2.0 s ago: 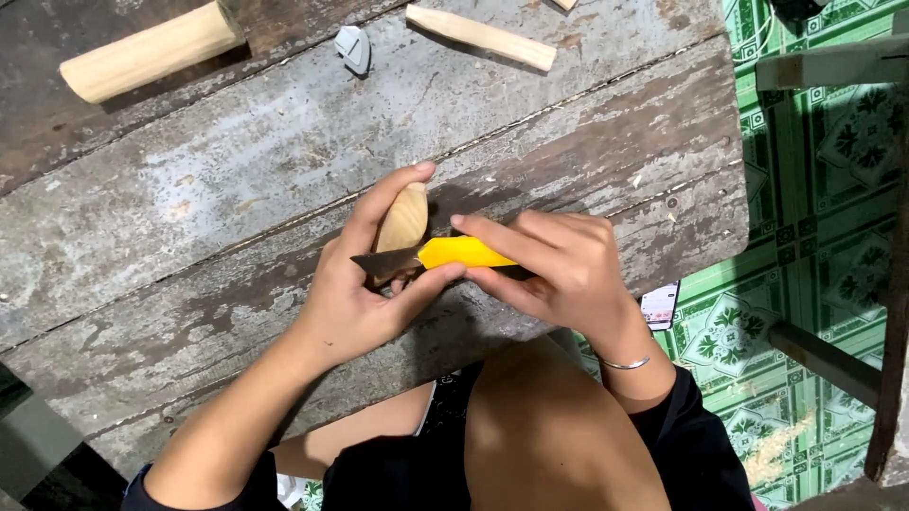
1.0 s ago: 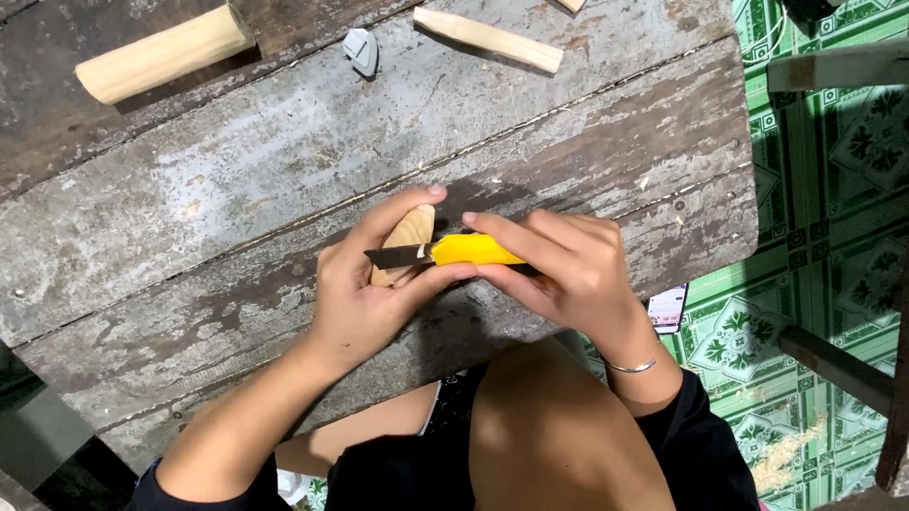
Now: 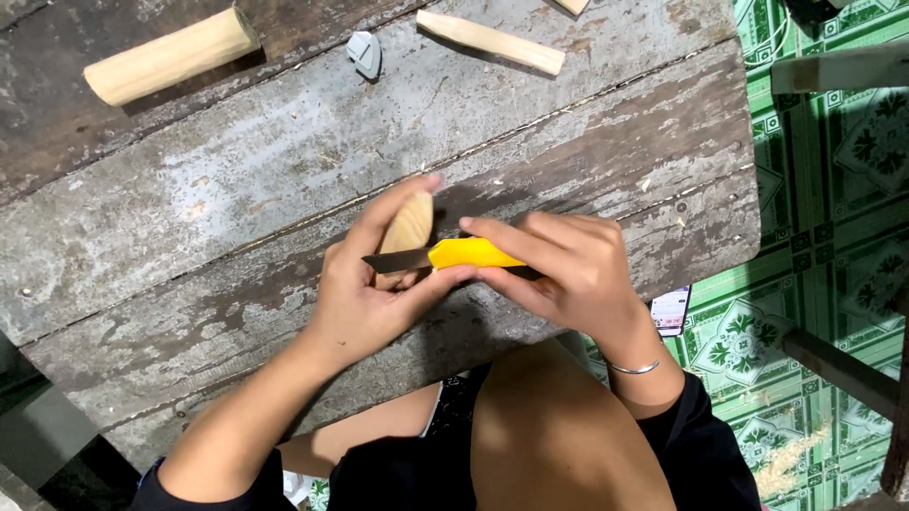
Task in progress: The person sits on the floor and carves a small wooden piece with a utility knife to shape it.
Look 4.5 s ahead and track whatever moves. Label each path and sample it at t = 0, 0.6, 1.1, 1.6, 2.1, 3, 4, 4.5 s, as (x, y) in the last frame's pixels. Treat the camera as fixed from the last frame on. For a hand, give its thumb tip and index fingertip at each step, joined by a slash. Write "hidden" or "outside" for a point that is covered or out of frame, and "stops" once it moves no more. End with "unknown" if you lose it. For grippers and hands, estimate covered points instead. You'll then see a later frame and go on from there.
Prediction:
yellow utility knife: (459, 253) (454, 258) (460, 254) (450, 266) (449, 270) (455, 254) (454, 259) (456, 252)
right hand: (474, 262)/(470, 223) (475, 262)/(468, 227) (476, 256)/(473, 221) (473, 273)/(463, 234) (471, 276)/(460, 240) (477, 262)/(469, 222) stops

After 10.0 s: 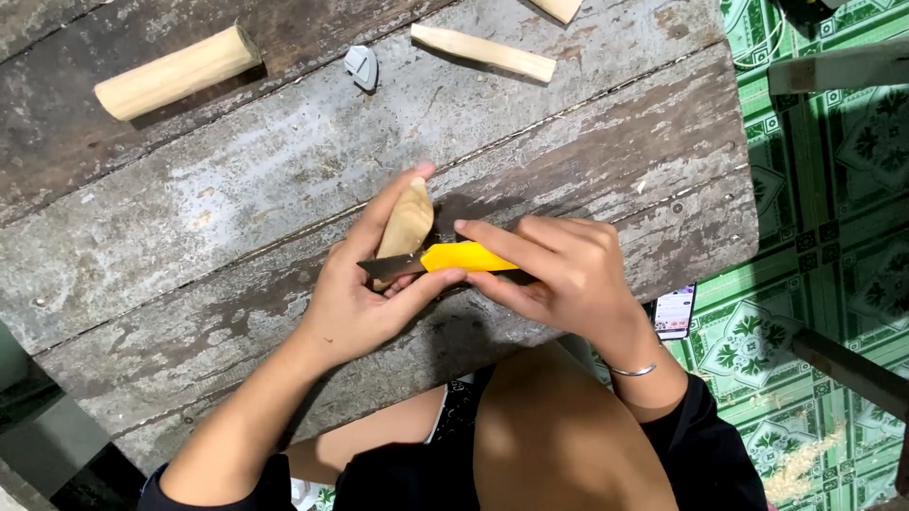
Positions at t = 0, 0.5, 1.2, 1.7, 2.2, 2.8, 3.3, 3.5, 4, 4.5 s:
small carved wooden piece: (405, 231) (404, 235) (396, 232) (401, 235) (395, 235) (397, 215) (399, 229) stops
yellow utility knife: (452, 257) (454, 255) (455, 254) (453, 257) (451, 258) (454, 238) (451, 251) stops
left hand: (450, 281)/(419, 174) (456, 279)/(422, 181) (447, 272)/(408, 178) (455, 272)/(414, 181) (448, 275)/(410, 179) (453, 256)/(414, 163) (448, 268)/(412, 174) (449, 268)/(413, 175) (451, 271)/(416, 174) (455, 270)/(425, 192)

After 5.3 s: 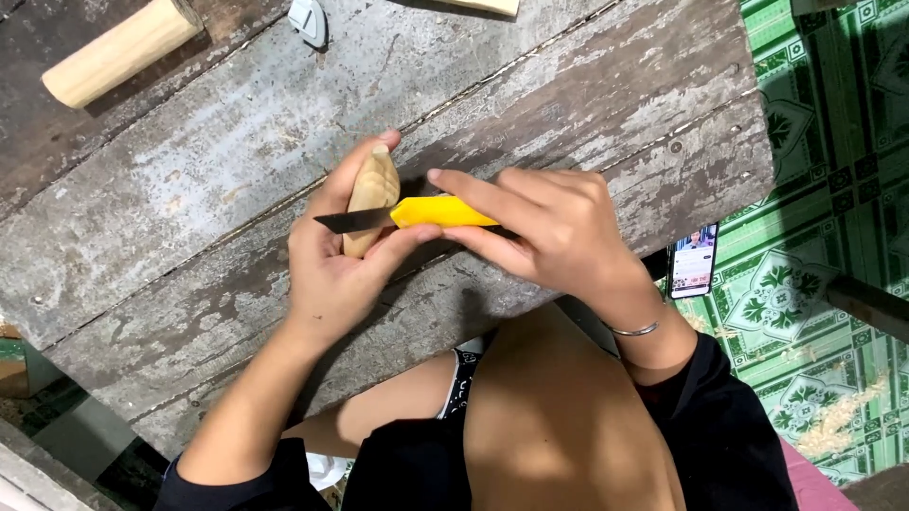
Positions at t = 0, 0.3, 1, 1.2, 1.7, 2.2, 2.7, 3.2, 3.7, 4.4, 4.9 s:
yellow utility knife: (428, 210) (424, 219) (426, 215) (427, 216) (424, 221) (426, 214) (423, 228) (422, 226) stops
left hand: (432, 237)/(389, 150) (428, 238)/(373, 128) (431, 237)/(378, 129) (434, 241)/(386, 144) (432, 239)/(372, 125) (433, 240)/(383, 144) (434, 250)/(382, 130) (431, 251)/(388, 139) (433, 244)/(375, 124) (430, 244)/(375, 131) (430, 243)/(379, 133)

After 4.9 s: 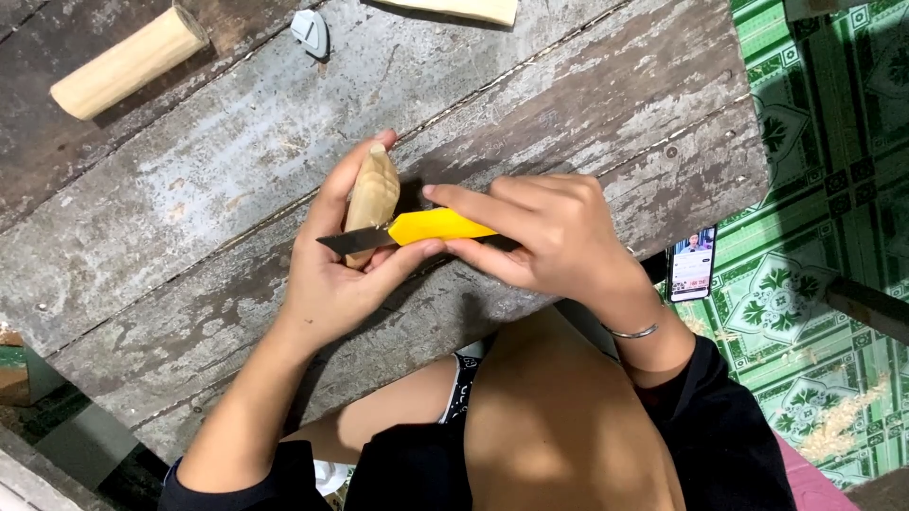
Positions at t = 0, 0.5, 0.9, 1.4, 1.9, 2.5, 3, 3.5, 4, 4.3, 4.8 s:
left hand: (431, 248)/(381, 140) (435, 252)/(390, 146) (436, 247)/(383, 146) (432, 257)/(396, 155) (437, 251)/(392, 158) (434, 253)/(393, 153) (436, 242)/(379, 150) (438, 254)/(388, 157) (437, 245)/(385, 167) (436, 248)/(377, 150) (437, 249)/(395, 156)

